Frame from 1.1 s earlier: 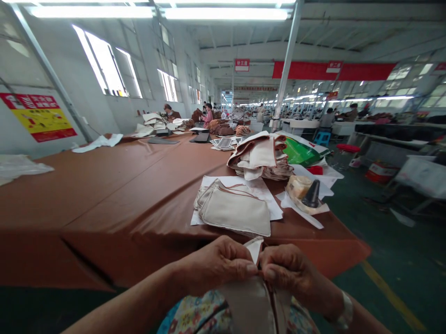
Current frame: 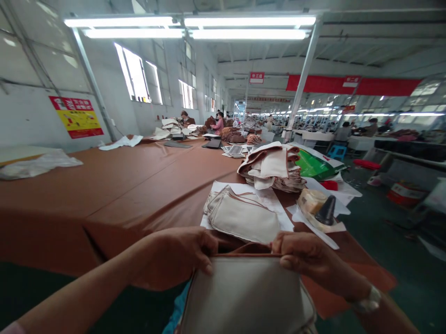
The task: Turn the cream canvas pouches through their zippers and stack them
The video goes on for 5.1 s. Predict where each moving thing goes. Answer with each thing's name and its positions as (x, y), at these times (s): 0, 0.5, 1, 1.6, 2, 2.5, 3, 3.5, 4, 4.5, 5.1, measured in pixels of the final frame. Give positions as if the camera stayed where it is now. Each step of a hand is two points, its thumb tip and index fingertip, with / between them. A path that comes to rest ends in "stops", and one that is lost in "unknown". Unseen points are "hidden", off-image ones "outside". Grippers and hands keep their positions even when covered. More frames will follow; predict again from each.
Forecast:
cream canvas pouch: (245, 293) (217, 304) (238, 289) (242, 280) (238, 276) (242, 278) (243, 287) (255, 288) (260, 286) (256, 293) (264, 316)
left hand: (214, 286)/(208, 271) (252, 283)/(242, 274) (247, 259)/(241, 259) (245, 259)/(247, 260) (242, 262)/(249, 260) (251, 267)/(250, 267) (241, 278)/(237, 279) (249, 266)/(248, 272) (250, 261)/(249, 271) (253, 263)/(256, 280) (277, 290)/(263, 298)
right hand: (278, 264)/(289, 272) (240, 284)/(240, 277) (249, 270)/(260, 270) (252, 258)/(250, 261) (256, 259)/(252, 254) (258, 262)/(250, 265) (259, 257)/(260, 268) (263, 260)/(256, 261) (261, 255)/(261, 262) (263, 270)/(263, 279) (281, 283)/(269, 273)

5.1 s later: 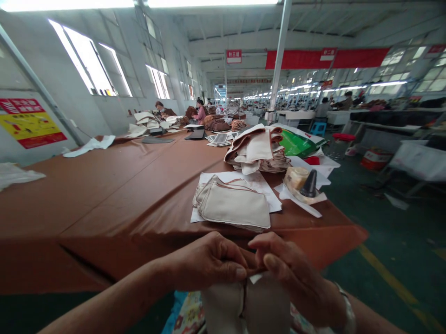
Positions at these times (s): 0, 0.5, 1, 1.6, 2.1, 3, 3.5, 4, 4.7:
cream canvas pouch: (247, 302) (253, 306) (252, 301) (231, 258) (224, 145) (255, 142) stops
cream canvas pouch: (236, 206) (236, 206) (236, 206) (236, 206) (236, 206) (228, 203) (218, 218) (176, 254) (202, 280)
cream canvas pouch: hidden hidden hidden hidden hidden hidden (245, 208) (230, 209) (232, 205)
left hand: (256, 277)/(246, 284) (259, 273)/(251, 290) (253, 269)/(244, 280) (219, 233)/(214, 248) unknown
right hand: (263, 266)/(252, 257) (262, 274)/(272, 290) (262, 271)/(272, 284) (234, 247)/(226, 210) (240, 137)/(239, 140) (243, 180)/(242, 185) (231, 193)/(229, 190) (224, 193)/(223, 187) (225, 255)/(225, 254)

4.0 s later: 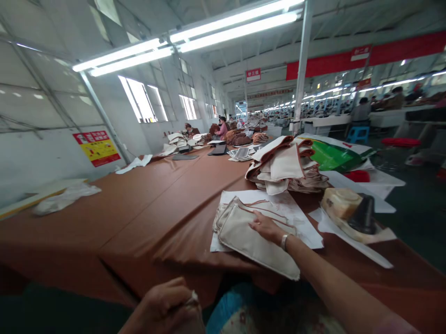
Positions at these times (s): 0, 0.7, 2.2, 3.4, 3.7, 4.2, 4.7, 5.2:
cream canvas pouch: (190, 317) outside outside outside outside hidden hidden outside
left hand: (202, 302)/(192, 323) outside outside outside outside outside outside outside
right hand: (248, 221)/(247, 213) outside outside outside outside outside outside outside

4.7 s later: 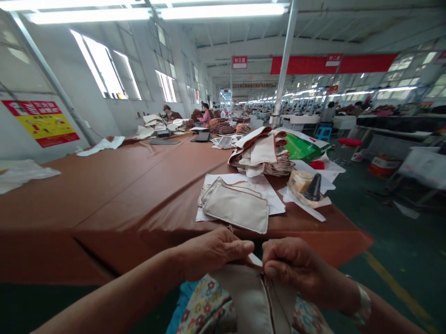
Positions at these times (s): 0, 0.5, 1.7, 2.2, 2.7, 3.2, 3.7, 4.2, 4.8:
cream canvas pouch: (256, 297) (262, 290) (229, 279) (234, 270) (241, 261) (247, 267) (250, 269) (252, 274) (246, 278)
left hand: (257, 245)/(255, 275) (250, 286)/(238, 278) (238, 250)/(231, 259) (243, 255)/(243, 246) (248, 255)/(242, 251) (251, 251)/(245, 252) (248, 249)/(243, 257) (256, 250)/(247, 256) (254, 253)/(248, 261)
right hand: (268, 269)/(275, 281) (265, 259)/(277, 274) (251, 230)/(249, 257) (250, 236)/(246, 235) (251, 230)/(255, 242) (250, 232)/(254, 246) (245, 248)/(253, 250) (251, 245)/(255, 250) (264, 264)/(251, 261)

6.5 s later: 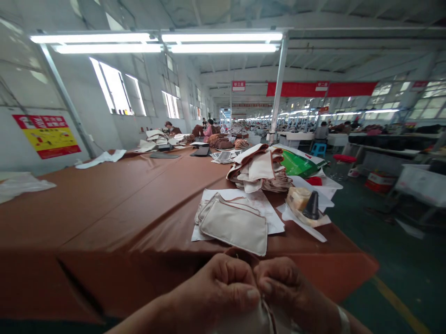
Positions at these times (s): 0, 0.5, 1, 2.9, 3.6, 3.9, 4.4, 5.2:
cream canvas pouch: (249, 315) (245, 167) (244, 144) (256, 165) stops
cream canvas pouch: (234, 226) (234, 226) (230, 218) (226, 271) (246, 306) (253, 302) (256, 294) (257, 303)

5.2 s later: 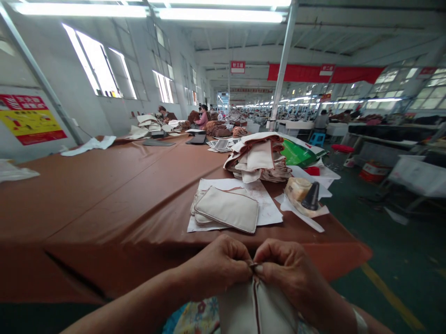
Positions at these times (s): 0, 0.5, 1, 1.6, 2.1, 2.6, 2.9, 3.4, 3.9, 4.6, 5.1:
cream canvas pouch: (256, 306) (251, 322) (262, 319) (263, 310) (256, 319) (260, 325) (258, 314) (219, 313) (212, 328) (244, 298) (244, 299)
left hand: (253, 277)/(248, 282) (262, 284)/(249, 294) (256, 287)/(249, 297) (257, 320)/(253, 284) (256, 284)/(257, 297) (257, 288)/(256, 299) (225, 292)/(225, 291) (219, 271)/(210, 286) outside/(237, 303) (240, 277)/(239, 277) (239, 265)/(233, 273)
right hand: (256, 269)/(256, 273) (271, 296)/(259, 301) (270, 291)/(278, 314) (267, 271)/(280, 287) (263, 284)/(275, 295) (268, 283)/(277, 291) (282, 272)/(289, 289) (244, 282)/(257, 281) (242, 298)/(231, 271) (245, 262)/(250, 271) (243, 264)/(250, 274)

